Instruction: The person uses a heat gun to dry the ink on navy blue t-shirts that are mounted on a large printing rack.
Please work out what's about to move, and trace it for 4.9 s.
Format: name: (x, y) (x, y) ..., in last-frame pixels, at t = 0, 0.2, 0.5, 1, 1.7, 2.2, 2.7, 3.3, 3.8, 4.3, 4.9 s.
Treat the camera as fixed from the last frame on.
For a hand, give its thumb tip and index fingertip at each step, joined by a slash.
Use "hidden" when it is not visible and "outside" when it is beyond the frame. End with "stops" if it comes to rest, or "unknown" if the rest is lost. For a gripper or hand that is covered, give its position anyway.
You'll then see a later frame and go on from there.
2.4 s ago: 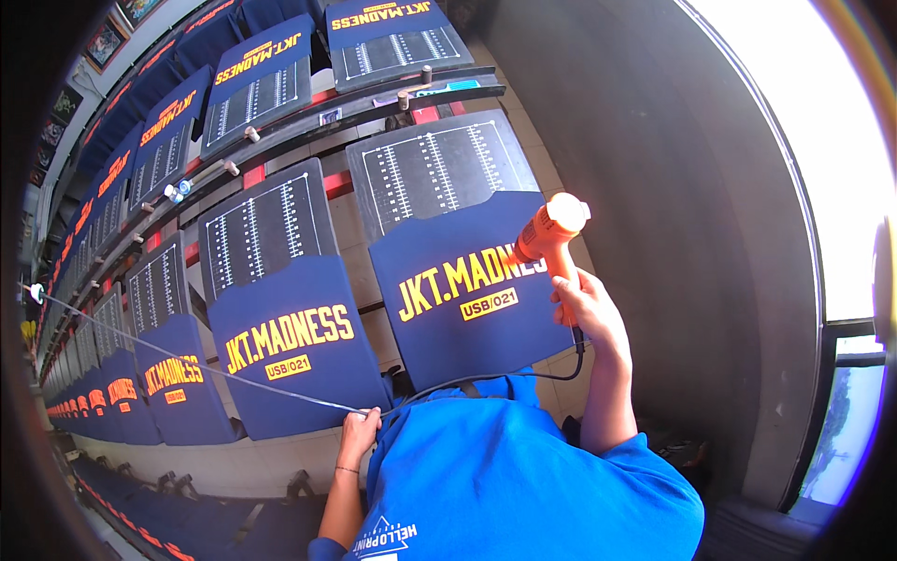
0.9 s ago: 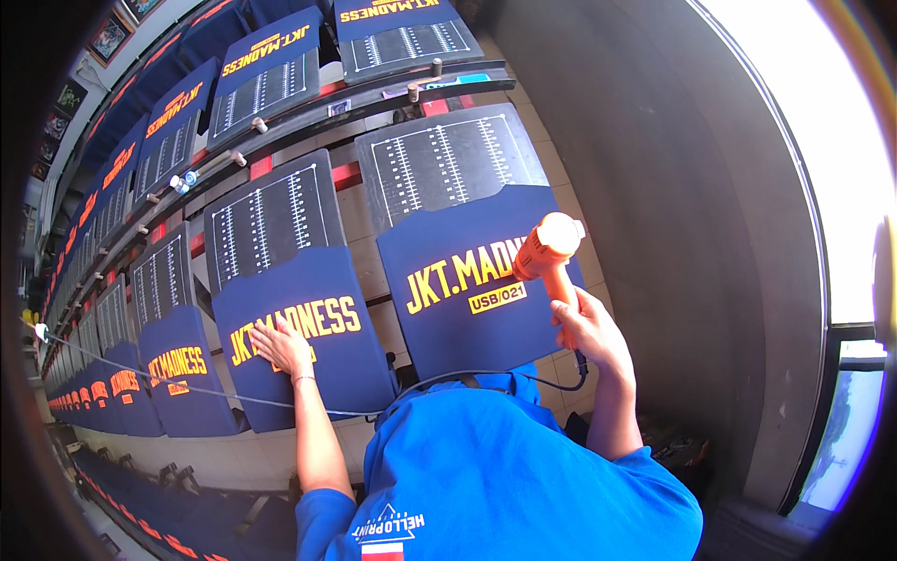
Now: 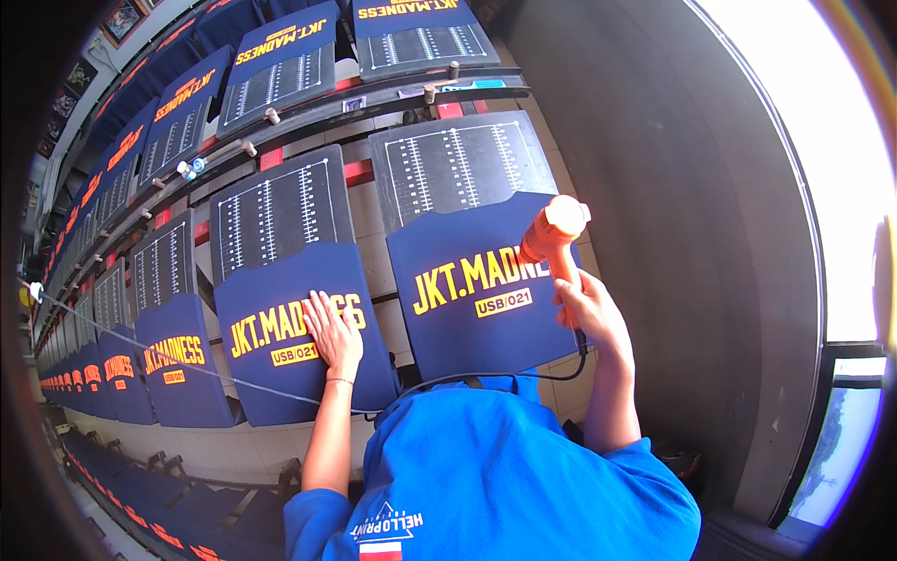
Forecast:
orange heat gun: (555, 234) (568, 252) (568, 244) (552, 225) (543, 229) (540, 228) (544, 244) (551, 259) (528, 266) (522, 238) (526, 250)
long gray power cord: (280, 393) (280, 393) (280, 393) (265, 388) (244, 402) (232, 404) (262, 408) (266, 397) stops
left hand: (348, 309)/(322, 291) (366, 316)/(341, 294) (363, 323)/(337, 300) (269, 384)/(279, 382) (231, 395)/(217, 407) (229, 394)/(235, 398) (354, 425)/(357, 424) (374, 416)/(380, 411) (326, 399)/(330, 396) (254, 334)/(234, 331) (247, 330)/(226, 324)
right hand: (559, 281)/(557, 285) (571, 300)/(568, 302) (573, 292)/(569, 297) (556, 271)/(553, 276) (545, 277)/(544, 281) (541, 273)/(539, 279) (547, 292)/(545, 296) (550, 307)/(550, 307) (532, 320)/(531, 319) (527, 288)/(527, 293) (533, 301)/(533, 303)

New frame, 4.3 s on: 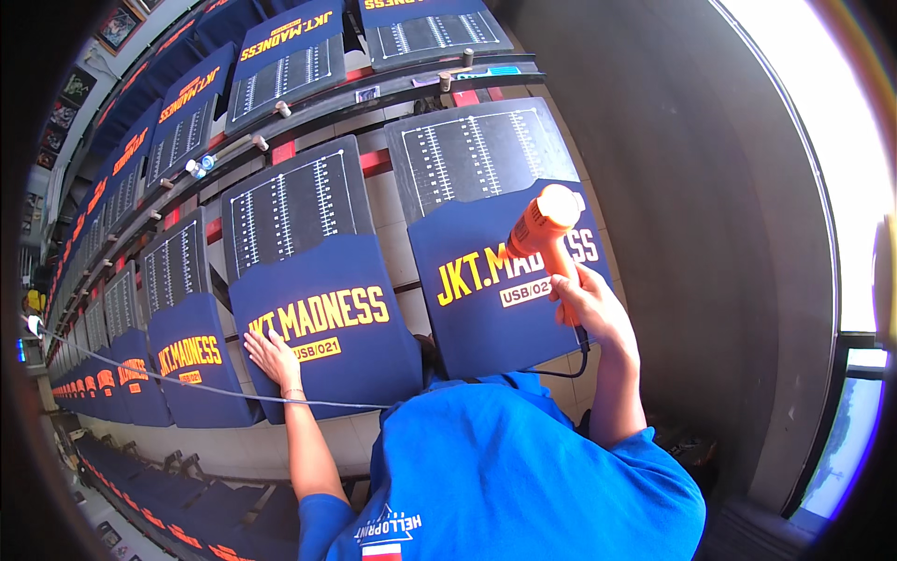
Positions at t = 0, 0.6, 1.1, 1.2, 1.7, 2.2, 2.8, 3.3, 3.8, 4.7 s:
orange heat gun: (547, 226) (551, 238) (540, 255) (538, 252) (530, 220) (527, 242) (512, 225) (524, 256) (508, 265) (484, 234)
left hand: (271, 332)/(249, 331) (263, 329)/(241, 325) (280, 328)/(257, 323) (287, 328)/(263, 321) (341, 332)/(316, 312) (321, 365)/(294, 354) (340, 366)/(312, 350) (271, 332)/(248, 333) (324, 342)/(296, 330) (383, 321)/(360, 295)
right hand: (553, 277)/(553, 282) (559, 289)/(558, 291) (552, 310)/(550, 312) (548, 308)/(547, 308) (540, 270)/(538, 270) (541, 293)/(539, 295) (524, 275)/(524, 278) (539, 310)/(539, 312) (525, 318)/(526, 315) (500, 286)/(504, 286)

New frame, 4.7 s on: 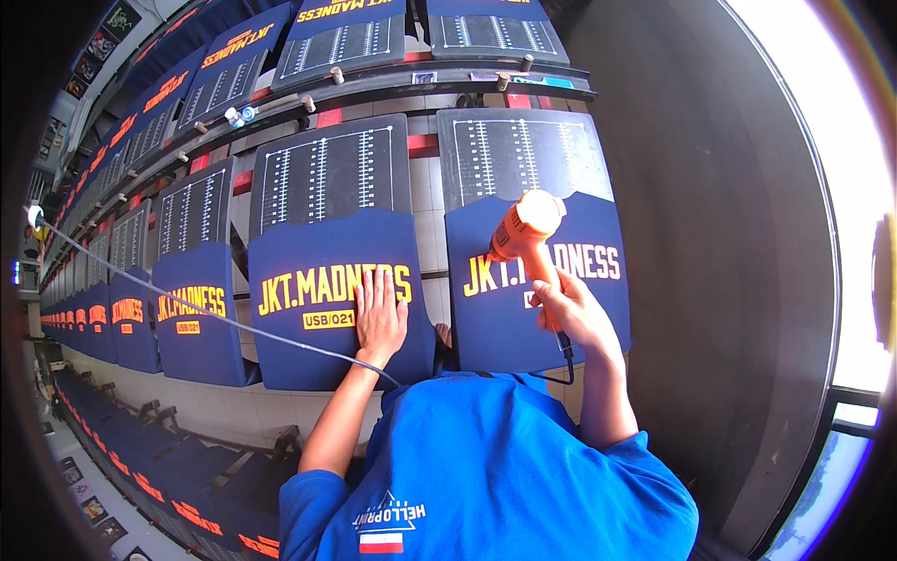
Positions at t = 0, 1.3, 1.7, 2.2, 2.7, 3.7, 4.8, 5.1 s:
orange heat gun: (527, 231) (507, 235) (512, 262) (517, 255) (501, 240) (489, 271) (500, 241) (491, 245)
left hand: (403, 302)/(385, 271) (284, 289)/(265, 273) (283, 291)/(267, 278) (284, 292)/(264, 281) (317, 302)/(293, 287) (278, 317)/(255, 310) (284, 308)/(260, 304) (302, 318)/(281, 308)
right hand: (535, 284)/(536, 286) (519, 287)/(520, 289) (525, 320)/(526, 314) (528, 311)/(529, 309) (512, 292)/(516, 297) (507, 329)/(504, 313) (512, 296)/(516, 293) (504, 301)/(504, 293)

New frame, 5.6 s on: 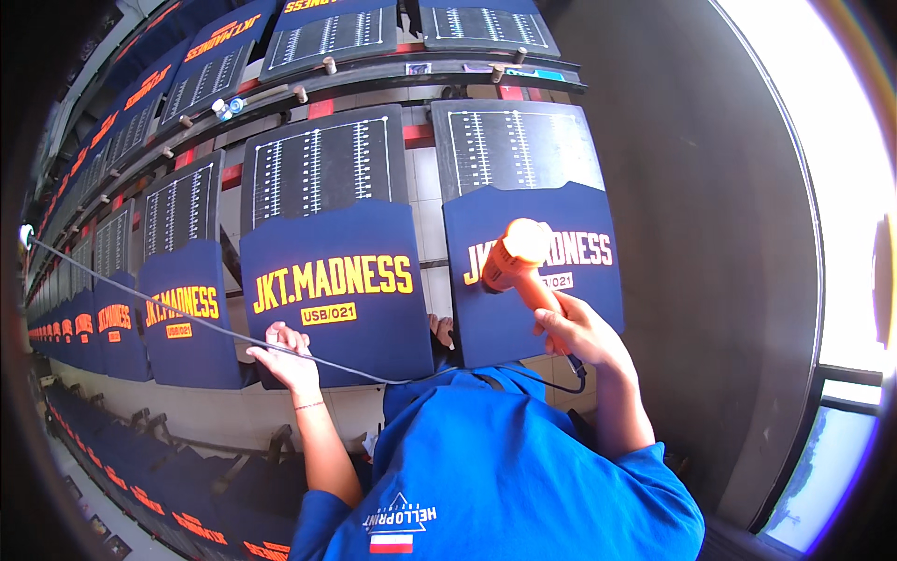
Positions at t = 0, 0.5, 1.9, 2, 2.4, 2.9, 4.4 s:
orange heat gun: (519, 258) (563, 259) (572, 263) (576, 263) (586, 262) (590, 262) (608, 261)
long gray power cord: (287, 351) (320, 357) (342, 344) stops
left hand: (246, 346)/(279, 324) (304, 348)/(327, 353) (352, 337)/(350, 343) stops
right hand: (537, 312)/(534, 306) (585, 303)/(579, 304) (593, 309)/(585, 304) (595, 310)/(587, 305) (602, 310)/(594, 306) (606, 309)/(597, 305) (620, 305)/(613, 305)

